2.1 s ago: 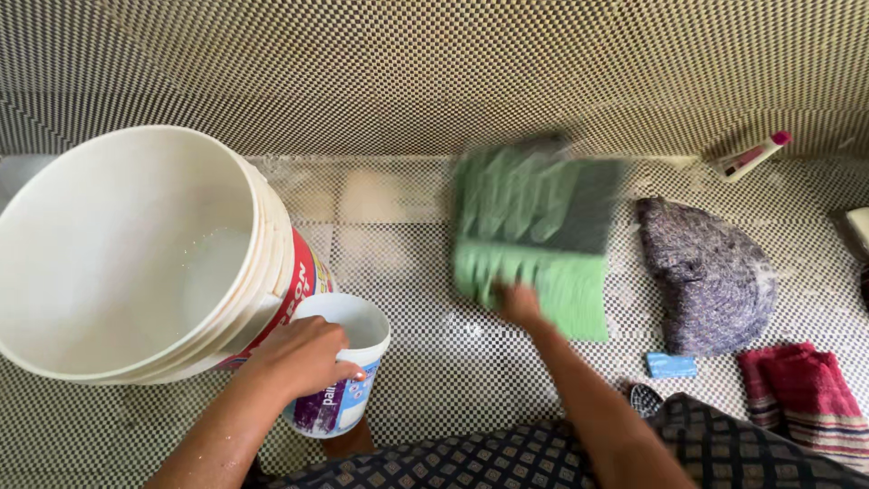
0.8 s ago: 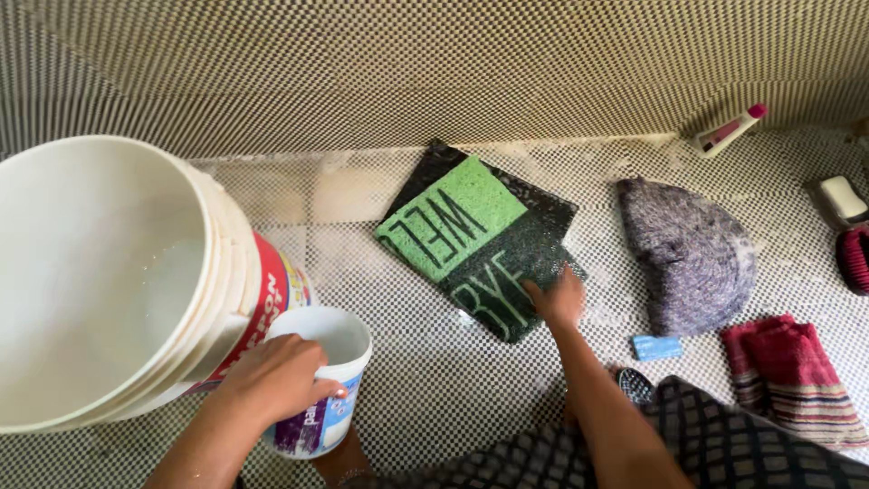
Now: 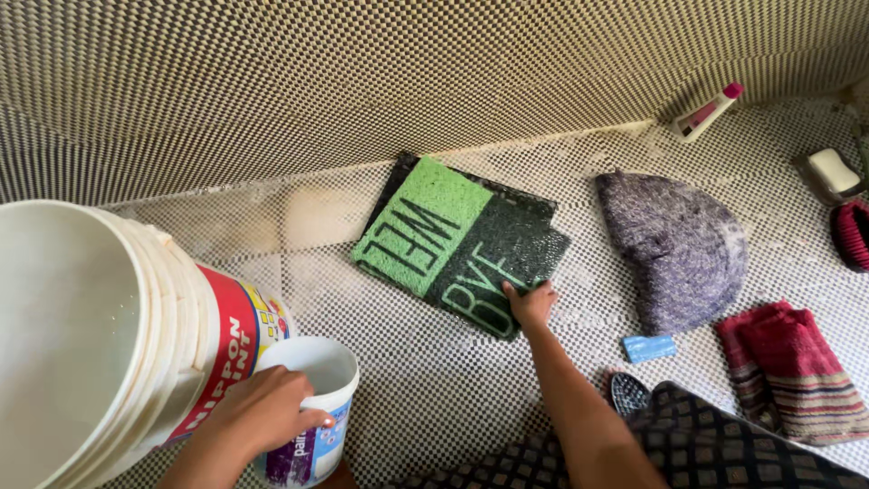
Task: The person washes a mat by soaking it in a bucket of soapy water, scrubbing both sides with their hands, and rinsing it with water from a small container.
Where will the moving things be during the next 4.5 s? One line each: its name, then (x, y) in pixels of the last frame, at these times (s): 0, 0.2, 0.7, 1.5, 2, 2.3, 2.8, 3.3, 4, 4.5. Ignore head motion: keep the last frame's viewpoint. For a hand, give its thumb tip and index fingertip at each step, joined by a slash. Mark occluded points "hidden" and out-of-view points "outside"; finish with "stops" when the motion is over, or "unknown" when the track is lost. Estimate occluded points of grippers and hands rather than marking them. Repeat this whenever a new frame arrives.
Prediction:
green and black doormat: (462, 247) (461, 252) (447, 210) (444, 241) (626, 44) (468, 286) (448, 226) (388, 156) (476, 253) (560, 80)
small white tub with purple and blue label: (307, 412) (305, 415) (309, 411) (304, 412) (280, 424) (288, 426) (290, 417) (299, 406) stops
left hand: (325, 424)/(303, 408) (326, 429)/(302, 415) (328, 427)/(302, 415) (320, 422)/(298, 411) (306, 430)/(285, 406) (315, 430)/(292, 408) (320, 421)/(297, 398) (322, 409)/(302, 390) (328, 414)/(309, 388) (324, 414)/(302, 394)
right hand: (504, 283)/(549, 285) (503, 287)/(551, 283) (503, 215)/(514, 213) (496, 253)/(496, 245) (549, 156)/(541, 132) (487, 358)/(461, 327) (470, 229)/(458, 212) (511, 220)/(509, 214) (529, 223)/(525, 222) (499, 205)/(491, 199)

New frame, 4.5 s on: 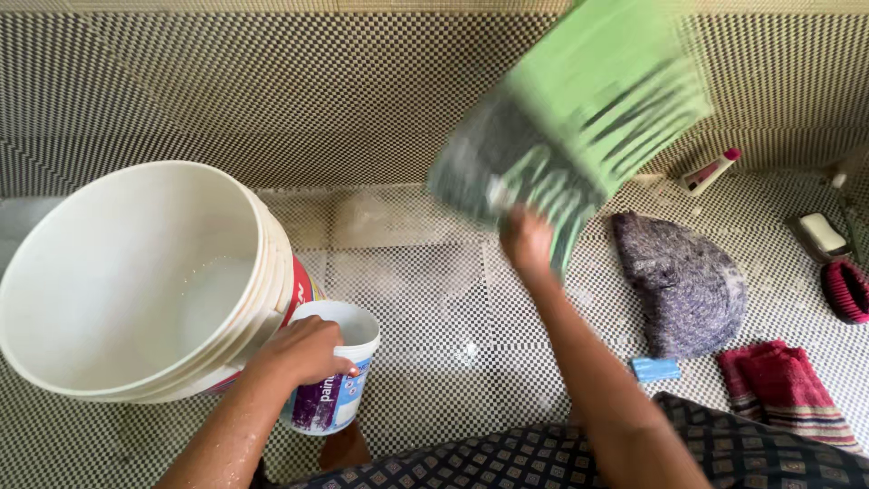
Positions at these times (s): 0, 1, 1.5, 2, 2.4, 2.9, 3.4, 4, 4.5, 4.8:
green and black doormat: (577, 129) (463, 119) (472, 289) (622, 138) (500, 237) (472, 265) (480, 269) (480, 274) (520, 239) (676, 143)
left hand: (353, 376)/(334, 360) (354, 369)/(336, 349) (356, 369)/(337, 349) (356, 370)/(338, 350) (355, 371)/(337, 353) (357, 373)/(337, 356) (345, 379)/(327, 362) (347, 391)/(328, 377) (352, 385)/(333, 368) (348, 384)/(328, 365)
right hand: (516, 227)/(509, 222) (571, 125)/(570, 133) (522, 313)/(523, 322) (604, 119)/(607, 127) (482, 301)/(481, 304) (464, 277)/(475, 278) (546, 227)/(566, 211) (448, 339)/(449, 304) (536, 268)/(536, 262) (704, 170)/(719, 157)

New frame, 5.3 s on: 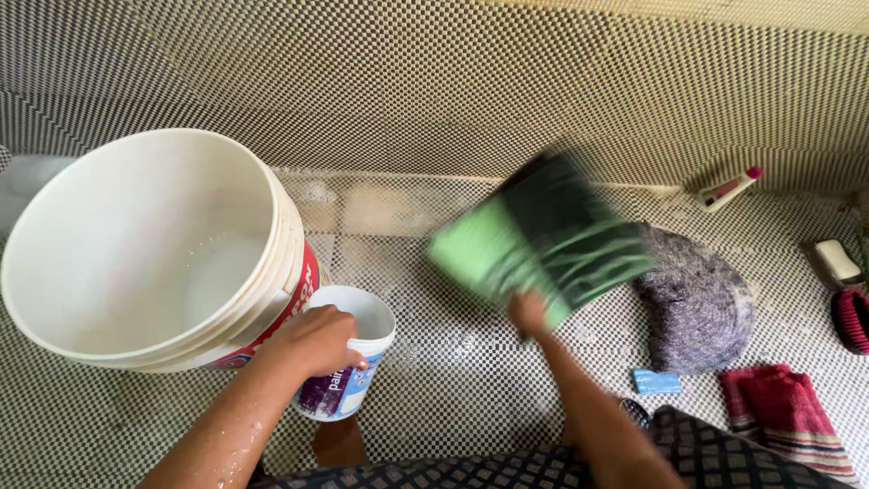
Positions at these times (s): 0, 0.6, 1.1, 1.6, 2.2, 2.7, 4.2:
green and black doormat: (540, 242) (494, 277) (514, 118) (481, 287) (576, 184) (488, 280) (651, 219)
small white tub with purple and blue label: (344, 353) (346, 348) (355, 344) (351, 348) (353, 346) (348, 341) (400, 335)
left hand: (362, 368)/(345, 348) (362, 363)/(345, 344) (374, 355)/(358, 336) (371, 362)/(354, 343) (366, 358)/(349, 342) (363, 359)/(344, 346) (387, 346)/(384, 342)
right hand: (512, 313)/(511, 295) (478, 318)/(476, 305) (613, 187)/(622, 172) (528, 333)/(526, 335) (573, 190)/(577, 189) (493, 324)/(472, 311) (749, 220)/(763, 206)

